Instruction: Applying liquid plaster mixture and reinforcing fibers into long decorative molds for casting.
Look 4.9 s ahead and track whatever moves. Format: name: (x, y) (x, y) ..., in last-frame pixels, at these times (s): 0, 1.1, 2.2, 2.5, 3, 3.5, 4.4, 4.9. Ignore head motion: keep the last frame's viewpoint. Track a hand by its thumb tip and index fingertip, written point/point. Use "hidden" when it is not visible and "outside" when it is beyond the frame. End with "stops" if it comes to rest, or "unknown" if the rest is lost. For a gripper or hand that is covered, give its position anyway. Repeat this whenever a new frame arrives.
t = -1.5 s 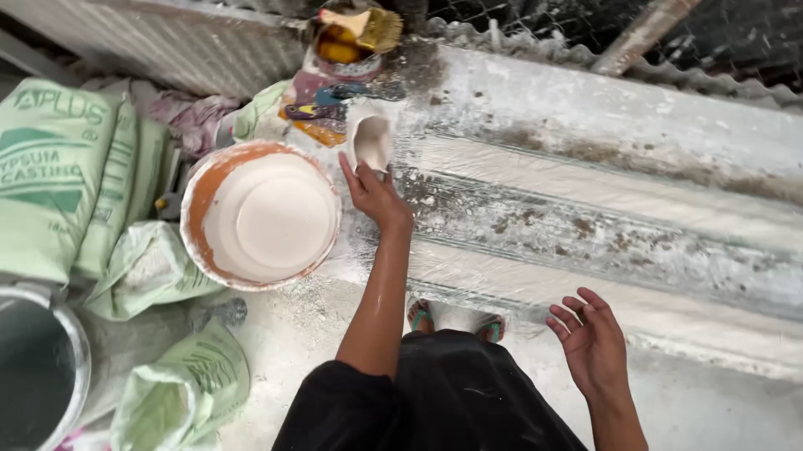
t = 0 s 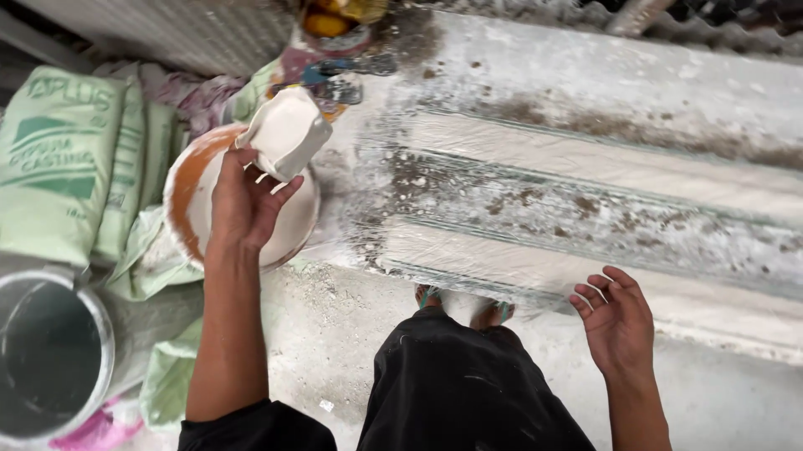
white plastic scoop: (287, 133) (412, 118) (602, 139) (704, 162) outside outside outside outside
left hand: (251, 152)/(264, 141) (398, 112)/(390, 103) (602, 129)/(594, 113) (701, 154)/(698, 136) outside outside outside outside
right hand: (615, 286)/(608, 272) (627, 306)/(623, 292) (795, 365)/(785, 350) outside outside outside outside outside

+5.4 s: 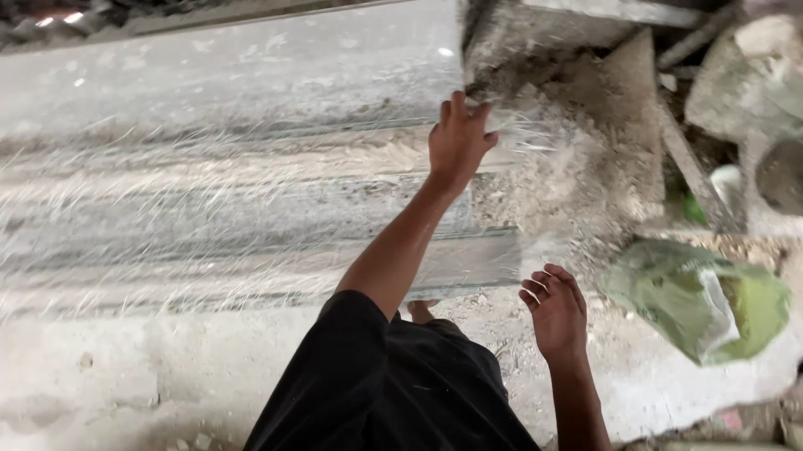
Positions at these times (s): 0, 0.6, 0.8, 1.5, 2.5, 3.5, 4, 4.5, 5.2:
white plastic scoop: (484, 121) (122, 158) (34, 167) outside outside outside outside outside outside
left hand: (498, 134)/(489, 109) (155, 169)/(114, 149) (56, 178)/(8, 160) outside outside outside outside outside outside
right hand: (554, 280)/(549, 269) (400, 198)/(393, 188) (291, 189)/(286, 184) outside outside outside outside outside outside

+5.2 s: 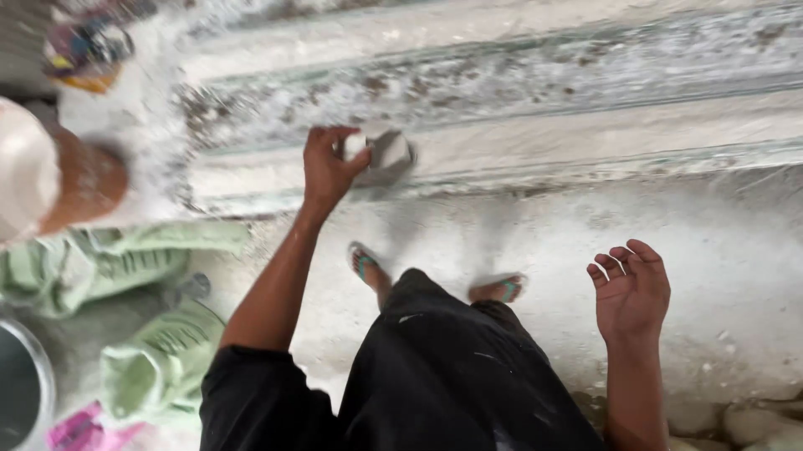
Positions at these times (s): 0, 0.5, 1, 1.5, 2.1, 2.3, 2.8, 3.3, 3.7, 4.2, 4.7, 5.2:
white plastic scoop: (380, 153) (734, 109) outside outside outside outside outside outside outside (665, 208) (330, 157) (222, 174)
left hand: (369, 153)/(356, 133) (696, 118)/(687, 93) outside outside outside outside outside outside outside (664, 206)/(638, 200) (338, 156)/(311, 152) (248, 176)/(223, 170)
right hand: (636, 259)/(634, 245) outside outside outside outside outside outside outside outside (711, 145)/(693, 145) (457, 136)/(445, 124) (322, 181)/(296, 159)

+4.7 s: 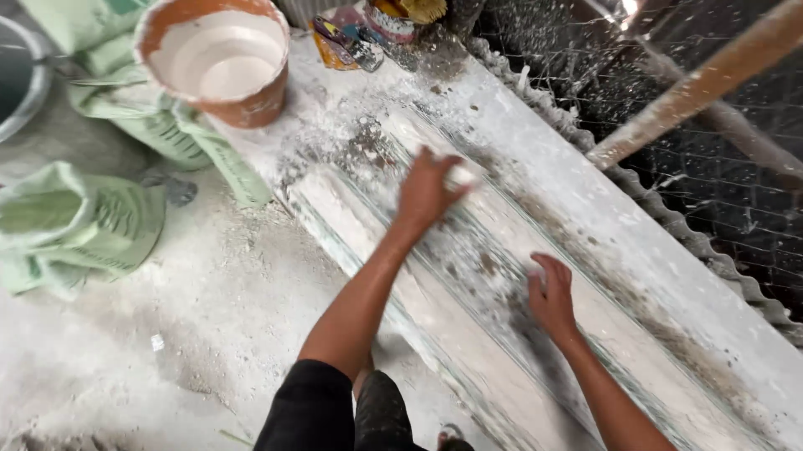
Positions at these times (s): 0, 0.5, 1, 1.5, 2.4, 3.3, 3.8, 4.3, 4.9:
white plastic scoop: (462, 177) (378, 96) (307, 95) (325, 90) hidden hidden hidden hidden hidden
left hand: (464, 184)/(453, 159) (386, 120)/(378, 96) (306, 117)/(291, 119) (351, 251)/(324, 222) outside outside unknown
right hand: (535, 276)/(535, 260) (415, 185)/(419, 153) (388, 151)/(394, 123) (480, 237)/(481, 202) outside outside outside outside outside

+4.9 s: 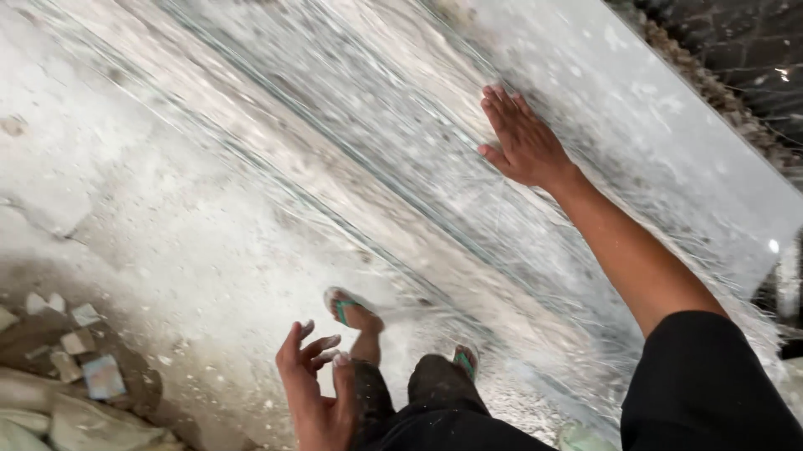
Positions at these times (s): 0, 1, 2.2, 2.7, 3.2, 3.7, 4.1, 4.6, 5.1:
left hand: (340, 354)/(295, 323) (206, 153)/(162, 97) (267, 141)/(233, 85) (195, 118)/(142, 76) outside outside outside outside outside
right hand: (479, 147)/(484, 95) (487, 101)/(488, 93) (456, 131)/(458, 85) outside outside outside outside outside outside

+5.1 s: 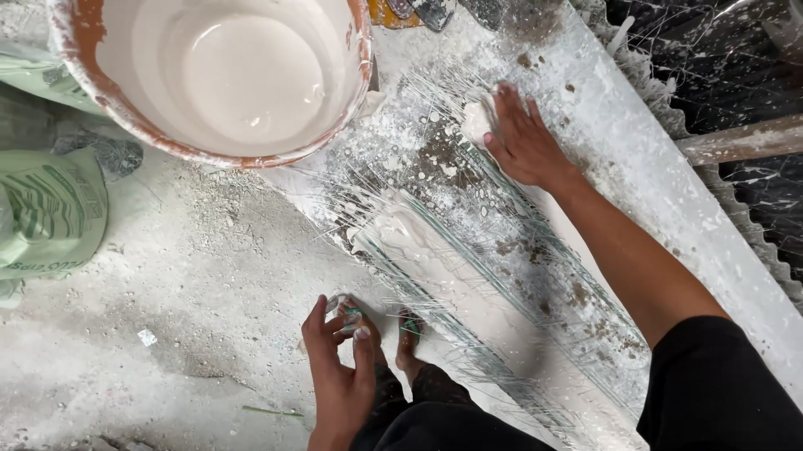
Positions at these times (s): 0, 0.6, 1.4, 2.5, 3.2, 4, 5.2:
left hand: (363, 332)/(321, 299) (359, 343)/(314, 311) outside outside outside outside outside
right hand: (487, 134)/(502, 90) (382, 230)/(382, 178) (603, 448)/(600, 402) outside outside outside outside

